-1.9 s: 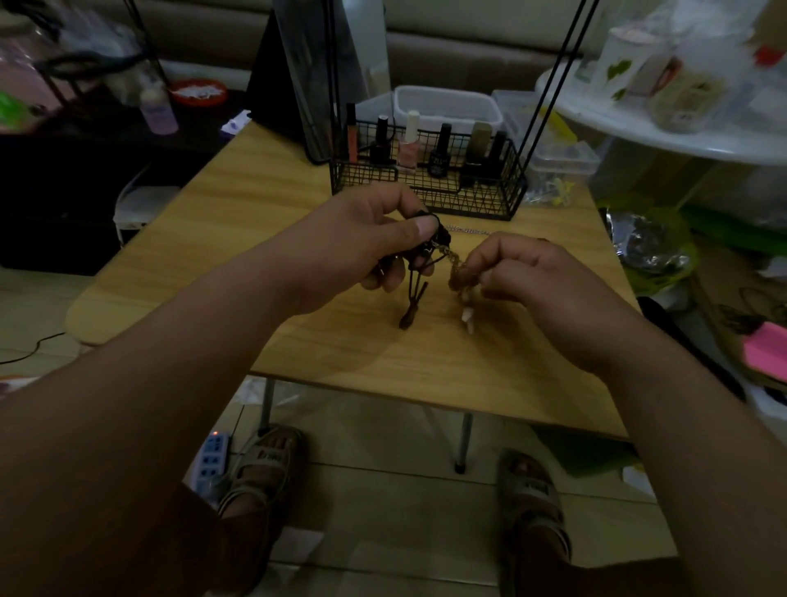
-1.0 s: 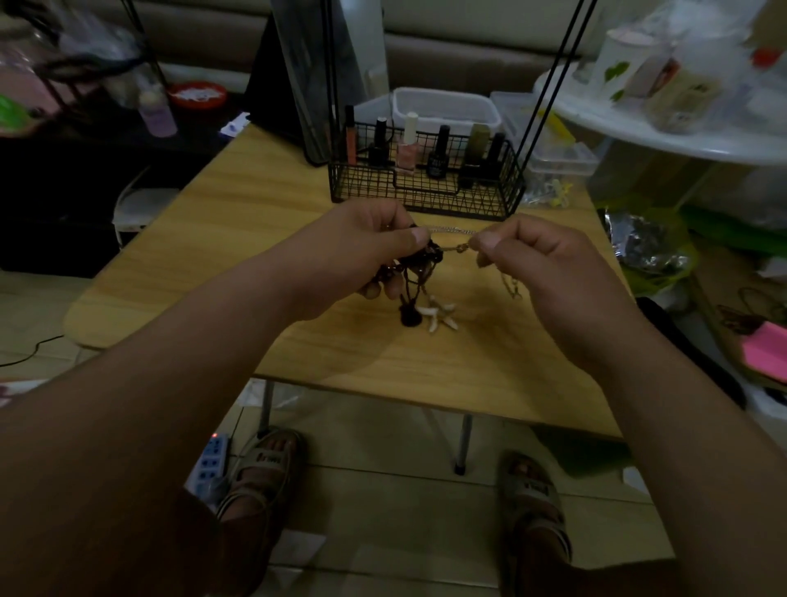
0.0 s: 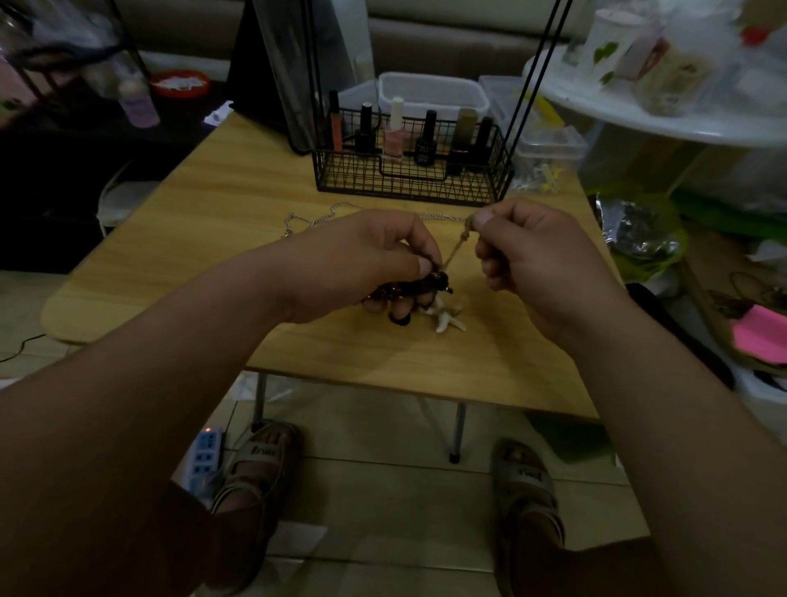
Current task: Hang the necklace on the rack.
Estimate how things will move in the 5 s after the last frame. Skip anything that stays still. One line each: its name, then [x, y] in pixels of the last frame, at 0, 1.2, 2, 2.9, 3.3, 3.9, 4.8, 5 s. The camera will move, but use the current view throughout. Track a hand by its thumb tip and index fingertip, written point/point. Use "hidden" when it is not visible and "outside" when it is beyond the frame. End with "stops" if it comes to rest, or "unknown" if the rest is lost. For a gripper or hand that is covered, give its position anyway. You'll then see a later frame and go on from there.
starfish necklace with tan cord: [444, 313] [444, 302] [458, 309] [465, 309] [470, 311] [477, 313] [451, 288] [452, 289]
tangled bunch of black cord necklaces: [411, 291] [398, 289] [431, 307] [437, 306] [436, 308] [445, 299] [451, 305] [452, 306]
left hand: [422, 268]/[431, 272] [396, 270]/[414, 268] [437, 294]/[434, 274] [442, 280]/[444, 260] [438, 273]/[433, 266] [436, 268]/[430, 261] [436, 287]/[435, 293] [434, 290]/[426, 289]
right hand: [478, 216]/[470, 230] [423, 306]/[432, 291] [450, 281]/[461, 267] [460, 270]/[460, 261] [459, 285]/[453, 259] [458, 275]/[456, 276] [462, 266]/[448, 252] [463, 268]/[455, 252]

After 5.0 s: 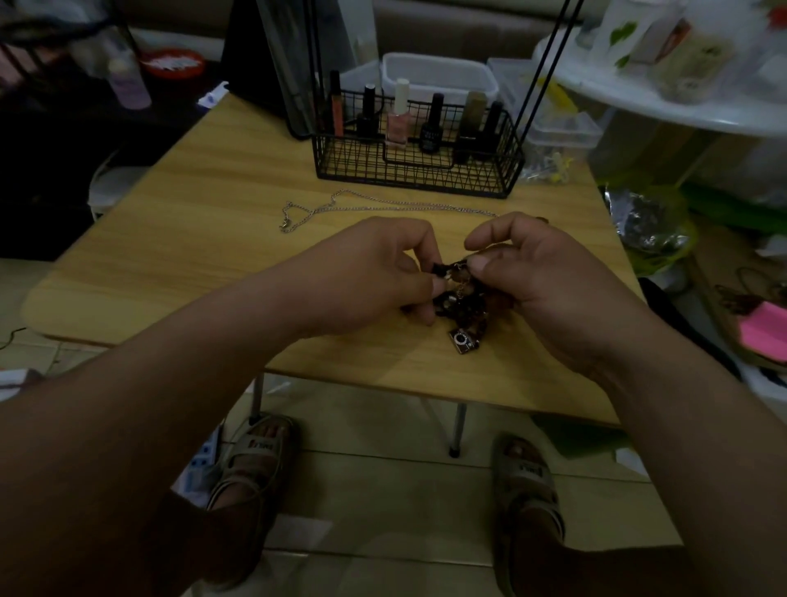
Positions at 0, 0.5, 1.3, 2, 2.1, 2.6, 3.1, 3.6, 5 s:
starfish necklace with tan cord: [460, 284] [454, 282] [445, 279] [475, 260] [478, 262] [440, 301] [446, 285] hidden hidden
tangled bunch of black cord necklaces: [460, 303] [453, 307] [449, 302] [451, 290] [451, 287] [436, 295] [438, 294] [432, 287] [433, 285]
left hand: [442, 285]/[433, 285] [436, 274]/[436, 275] [426, 264]/[422, 272] [422, 265]/[421, 273] [421, 265]/[419, 273] [420, 257]/[417, 267] [422, 255]/[420, 265] [419, 248]/[421, 255] [415, 245]/[418, 251]
right hand: [472, 262]/[463, 245] [464, 282]/[464, 274] [464, 268]/[462, 272] [492, 252]/[482, 257] [498, 255]/[493, 254] [471, 267]/[457, 264] [452, 260]/[452, 261] [453, 268]/[428, 275] [441, 265]/[434, 271]

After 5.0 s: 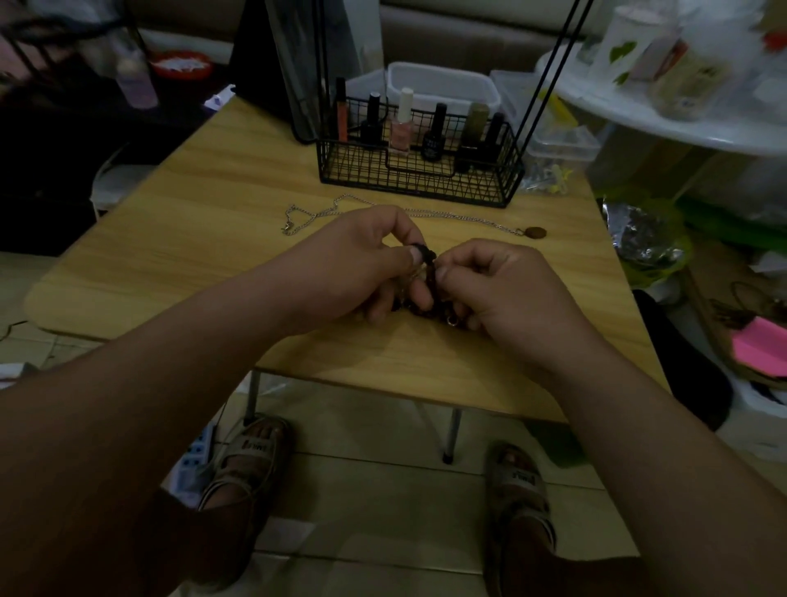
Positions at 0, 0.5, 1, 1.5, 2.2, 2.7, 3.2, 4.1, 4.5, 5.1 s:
starfish necklace with tan cord: hidden [464, 269] [459, 262] [464, 263] [456, 288] [444, 325] [427, 321] [464, 301] [480, 300] [463, 293]
tangled bunch of black cord necklaces: [432, 291] [425, 288] [424, 286] [427, 306] [449, 297] [441, 301] [434, 304] [445, 297] [455, 291] [456, 293]
left hand: [415, 251]/[417, 257] [417, 253]/[405, 263] [408, 233]/[419, 232] [450, 255]/[463, 264] [434, 278]/[454, 260] [429, 277]/[438, 286] [422, 285]/[410, 284] [444, 289]/[445, 280] [430, 281]/[432, 266] [451, 285]/[446, 284]
right hand: [440, 271]/[433, 277] [521, 216]/[510, 224] [535, 191]/[522, 196] [544, 164]/[525, 170] [555, 138]/[539, 120] [473, 239]/[461, 249] [445, 327]/[455, 318] [463, 271]/[463, 285] [471, 270]/[469, 292] [461, 266]/[461, 281]

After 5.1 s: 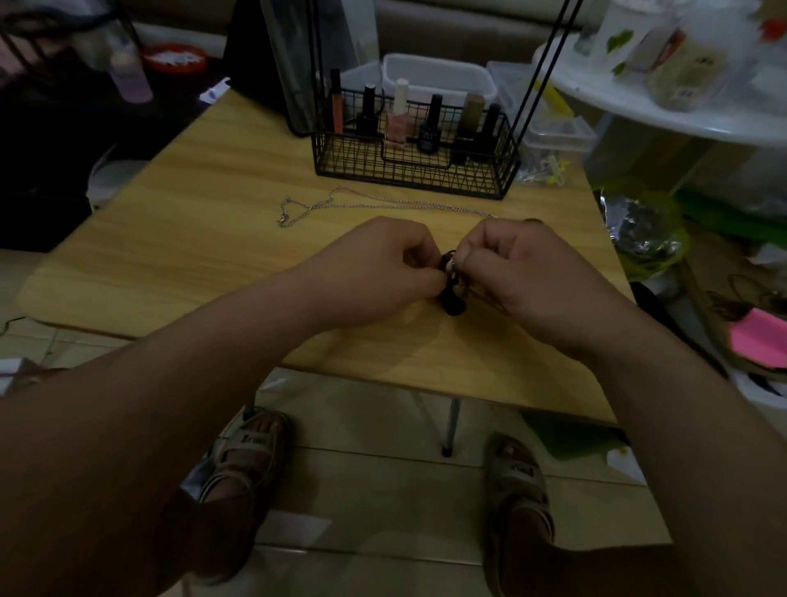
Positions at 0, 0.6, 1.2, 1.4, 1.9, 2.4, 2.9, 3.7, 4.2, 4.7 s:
starfish necklace with tan cord: [459, 283] [459, 311] [438, 273] [431, 260] [452, 240] [436, 252] [434, 260] [447, 243] [441, 250] hidden
tangled bunch of black cord necklaces: [451, 283] [438, 254] [441, 259] [436, 261] [450, 259] [449, 267] [444, 282] [447, 269] [442, 262] [434, 261]
left hand: [447, 276]/[441, 274] [417, 257]/[416, 254] [424, 257]/[421, 259] [413, 259]/[412, 255] [434, 224]/[427, 211] [437, 260]/[438, 250] [419, 253]/[430, 251] [432, 254]/[429, 244] [424, 252]/[431, 252] [433, 259]/[415, 264]
right hand: [456, 256]/[456, 271] [428, 272]/[449, 288] [446, 256]/[452, 280] [448, 256]/[457, 282] [467, 239]/[480, 259] [447, 252]/[461, 279] [443, 258]/[453, 288] [463, 242]/[472, 265] [447, 248]/[462, 248] [436, 268]/[450, 272]

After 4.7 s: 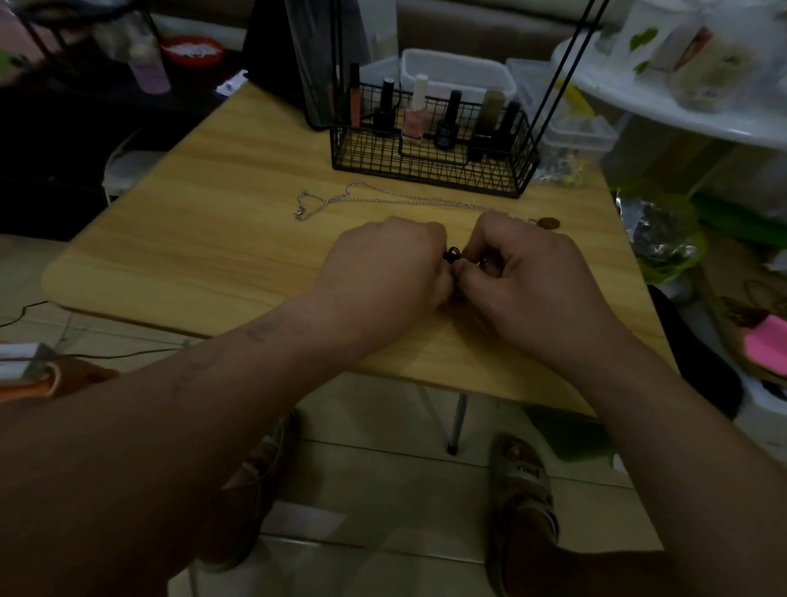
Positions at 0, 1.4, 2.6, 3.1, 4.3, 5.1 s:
starfish necklace with tan cord: hidden [486, 216] [438, 217] [429, 238] [522, 264] [480, 330]
tangled bunch of black cord necklaces: [453, 257] [456, 277] [455, 284] stops
left hand: [451, 255]/[432, 260] [442, 248]/[435, 272] [434, 211]/[478, 204] [479, 182]/[455, 194] [511, 285]/[531, 289] [554, 209]/[578, 209]
right hand: [454, 264]/[468, 269] [503, 203]/[502, 209] [549, 261]/[533, 224] [623, 219]/[587, 246] [602, 203]/[591, 207] [573, 184]/[505, 214]

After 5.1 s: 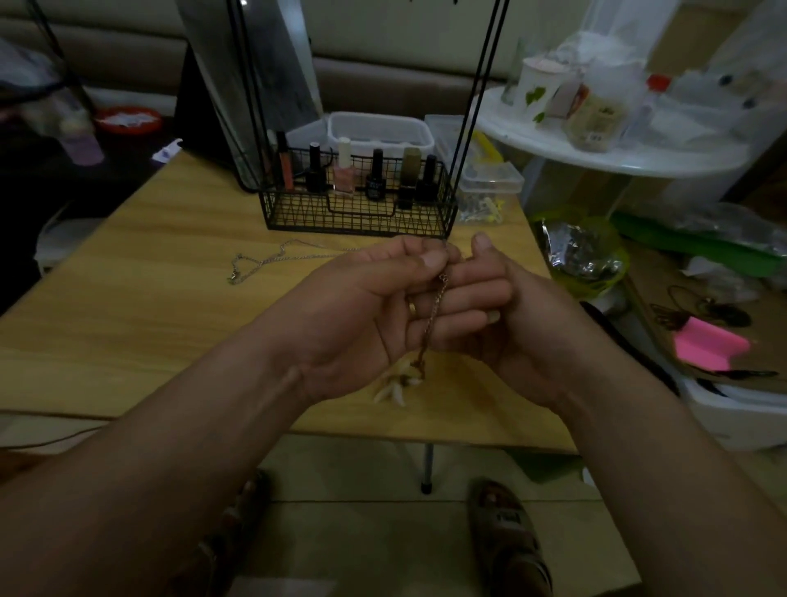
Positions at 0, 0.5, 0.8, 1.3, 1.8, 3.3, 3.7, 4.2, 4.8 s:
starfish necklace with tan cord: [403, 379] [421, 394] [461, 388] [474, 375] [473, 372] [478, 358] [468, 352] [468, 351] [466, 364]
left hand: [448, 266]/[469, 264] [390, 213]/[412, 215] [379, 228]/[383, 232] [426, 277]/[423, 285] [415, 278]/[413, 288] [411, 256]/[413, 271] [404, 262]/[406, 266] [417, 261]/[414, 267] [415, 269]/[409, 280]
right hand: [471, 236]/[420, 265] [440, 278]/[414, 302] [433, 296]/[424, 303] [444, 278]/[437, 291] [433, 276]/[430, 285] [424, 265]/[426, 264] [426, 263]/[421, 265] [439, 250]/[427, 264] [439, 268]/[431, 266]

